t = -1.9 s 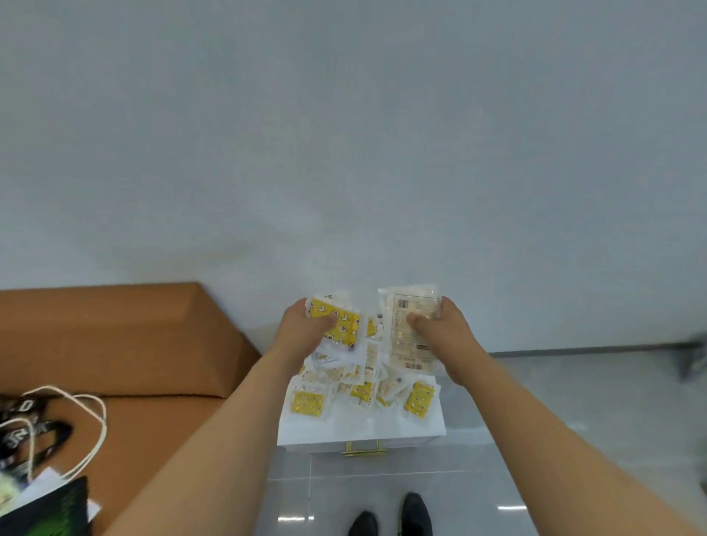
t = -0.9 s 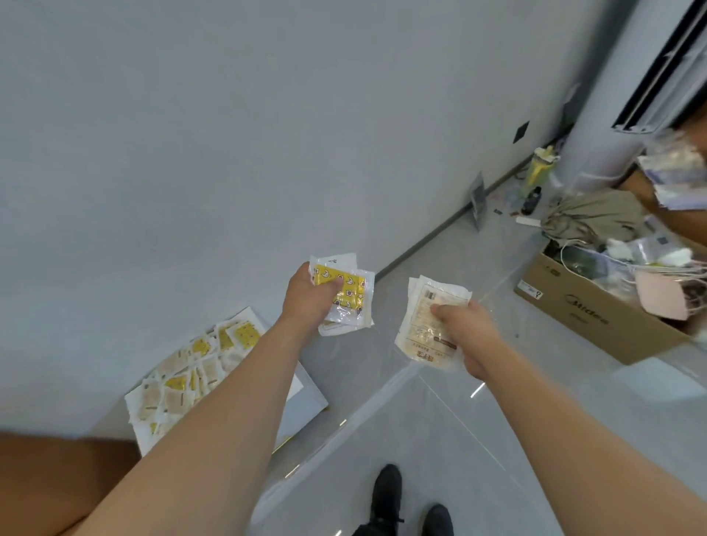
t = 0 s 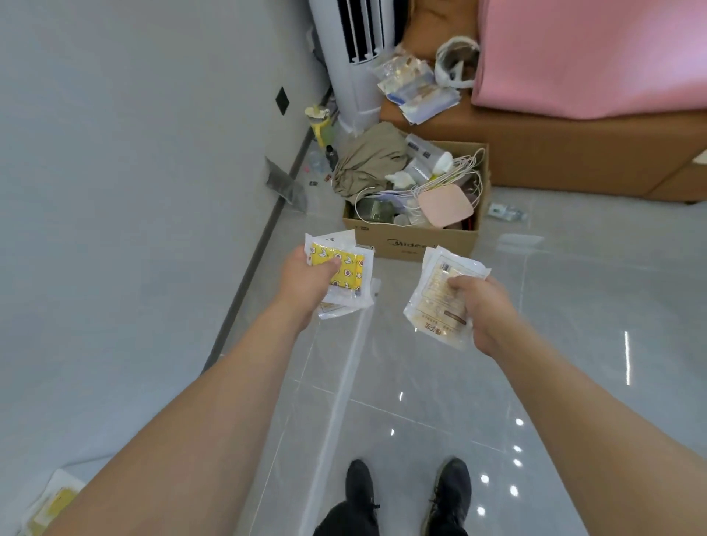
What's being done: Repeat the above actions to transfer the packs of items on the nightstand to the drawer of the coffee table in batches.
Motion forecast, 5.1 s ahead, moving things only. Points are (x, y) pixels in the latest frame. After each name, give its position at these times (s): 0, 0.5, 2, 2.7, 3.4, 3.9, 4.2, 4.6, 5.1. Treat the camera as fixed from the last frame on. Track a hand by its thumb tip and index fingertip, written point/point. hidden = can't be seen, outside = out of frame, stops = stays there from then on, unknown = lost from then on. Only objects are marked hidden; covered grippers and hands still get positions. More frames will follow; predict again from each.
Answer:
bunch of yellow-faced packets: (342, 274) (496, 209) outside outside outside hidden hidden hidden hidden
bunch of beige printed packets: (443, 297) (576, 256) outside outside outside outside outside outside outside
left hand: (338, 259)/(335, 252) (487, 201)/(482, 190) outside outside outside unknown
right hand: (450, 281)/(453, 271) (588, 243)/(593, 233) outside outside outside outside unknown

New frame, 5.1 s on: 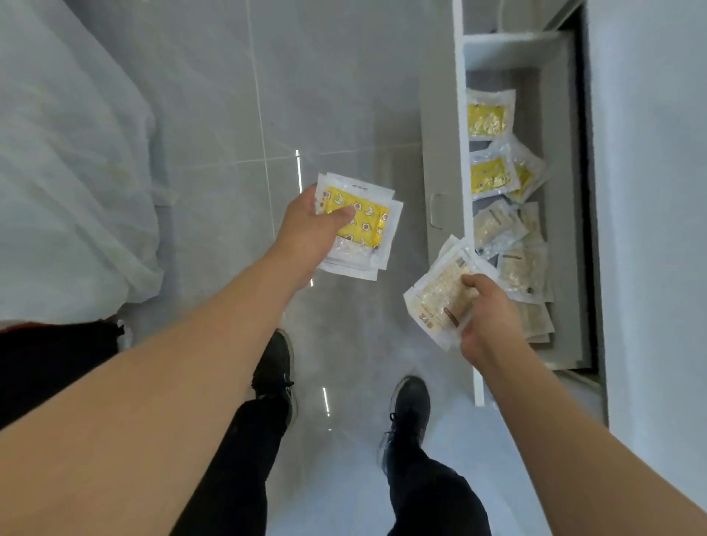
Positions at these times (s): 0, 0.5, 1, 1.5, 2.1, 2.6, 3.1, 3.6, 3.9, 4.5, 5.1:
bunch of yellow-faced packets: (357, 224) (519, 153) (526, 194) (489, 212) (488, 213) (499, 219) (499, 219) (499, 219) hidden hidden hidden
bunch of beige printed packets: (447, 293) (518, 269) (508, 268) (491, 268) (489, 273) (491, 277) (491, 277) (491, 277) (491, 277) hidden hidden
left hand: (354, 211)/(347, 196) (513, 146)/(514, 126) (539, 197)/(557, 169) (505, 200)/(514, 206) (508, 203)/(529, 199) (520, 222)/(547, 209) (551, 339)/(560, 332) unknown
right hand: (455, 280)/(458, 277) (531, 260)/(524, 260) (530, 261)/(537, 268) (502, 254)/(513, 253) (504, 266)/(523, 260) (519, 275)/(548, 270) (542, 378)/(569, 379) unknown

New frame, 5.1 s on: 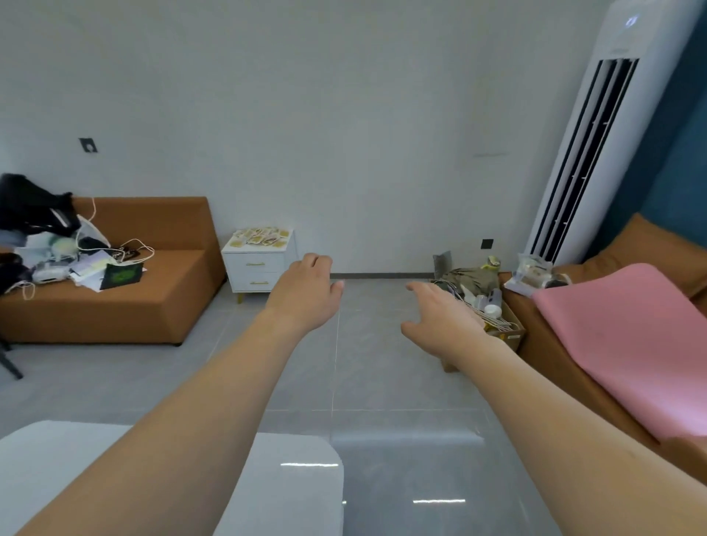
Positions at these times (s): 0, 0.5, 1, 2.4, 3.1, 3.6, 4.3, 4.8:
left hand: (339, 278)/(326, 262) (391, 203)/(380, 192) (342, 167)/(335, 162) (262, 151)/(259, 149) (243, 181)/(245, 179) (249, 231)/(255, 224) (248, 237)/(253, 231) (256, 224)/(258, 223)
right hand: (405, 318)/(407, 279) (442, 226)/(438, 205) (380, 181)/(379, 168) (281, 159)/(284, 154) (267, 184)/(272, 183) (271, 225)/(277, 225) (274, 230)/(282, 228) (277, 232)/(286, 232)

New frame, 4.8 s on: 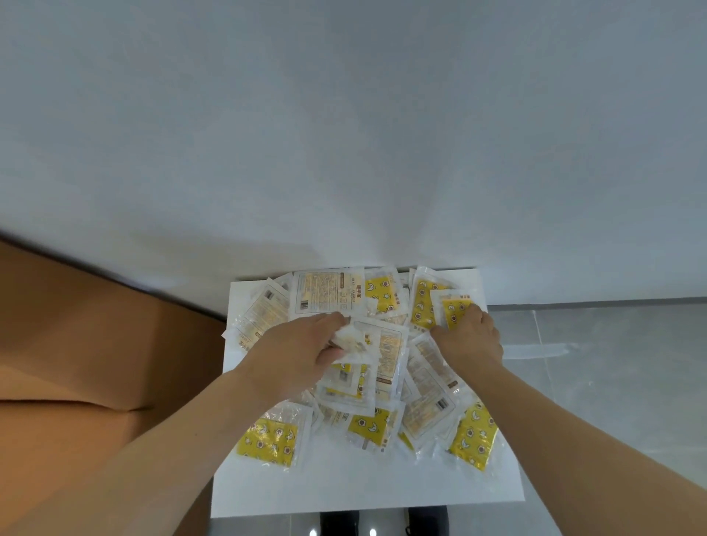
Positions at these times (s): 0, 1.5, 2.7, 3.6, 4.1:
clear packet with beige label: (351, 341) (339, 332) (361, 308) hidden hidden
clear packet with yellow front and beige label: (453, 311) (444, 291) (498, 280) hidden hidden
left hand: (343, 341)/(347, 321) (333, 331)/(330, 321) (344, 281)/(330, 280) unknown
right hand: (434, 325)/(469, 310) (416, 305)/(452, 291) (507, 288)/(507, 299) unknown

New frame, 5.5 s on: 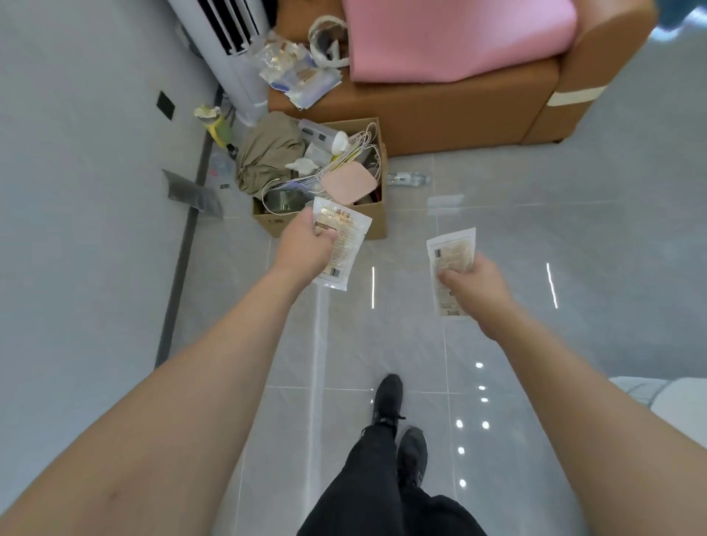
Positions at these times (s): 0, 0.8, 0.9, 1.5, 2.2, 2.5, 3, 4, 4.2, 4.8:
clear packet with beige label: (339, 243) (651, 135) (673, 117) outside outside outside outside outside outside outside
clear packet with yellow front and beige label: (452, 271) outside outside outside outside outside outside outside outside outside
left hand: (332, 227)/(331, 220) (648, 121)/(649, 118) (670, 103)/(670, 102) outside outside outside outside outside outside outside
right hand: (445, 271)/(442, 259) outside outside outside outside outside outside outside outside outside

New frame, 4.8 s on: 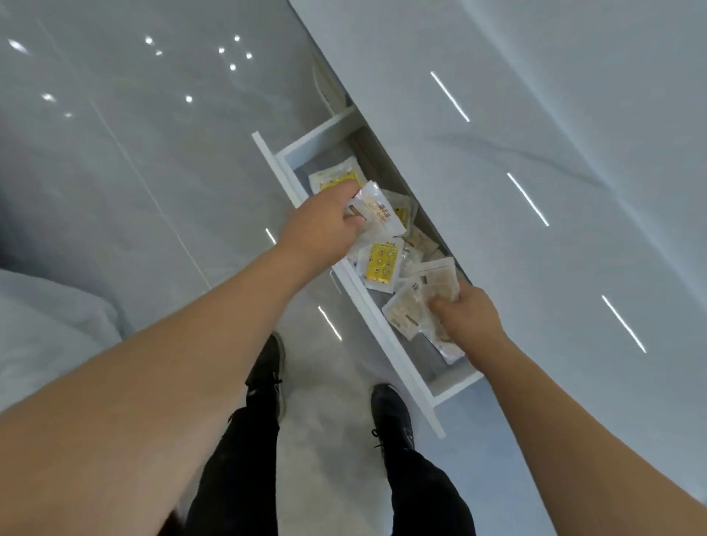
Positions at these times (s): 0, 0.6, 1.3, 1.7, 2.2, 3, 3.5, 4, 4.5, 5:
clear packet with beige label: (373, 216) (386, 211) (363, 242) (362, 245) (366, 245) (366, 245) (366, 245) hidden hidden hidden
clear packet with yellow front and beige label: (437, 290) (410, 273) (399, 283) (398, 283) (406, 290) (406, 290) (406, 290) hidden hidden hidden
left hand: (360, 215)/(364, 205) (380, 198)/(388, 192) (378, 238)/(398, 228) (376, 257)/(400, 232) (416, 280)/(439, 259) outside unknown
right hand: (436, 297)/(431, 294) (406, 280)/(411, 271) (408, 277)/(428, 257) (411, 288)/(432, 273) (432, 311)/(457, 297) outside unknown

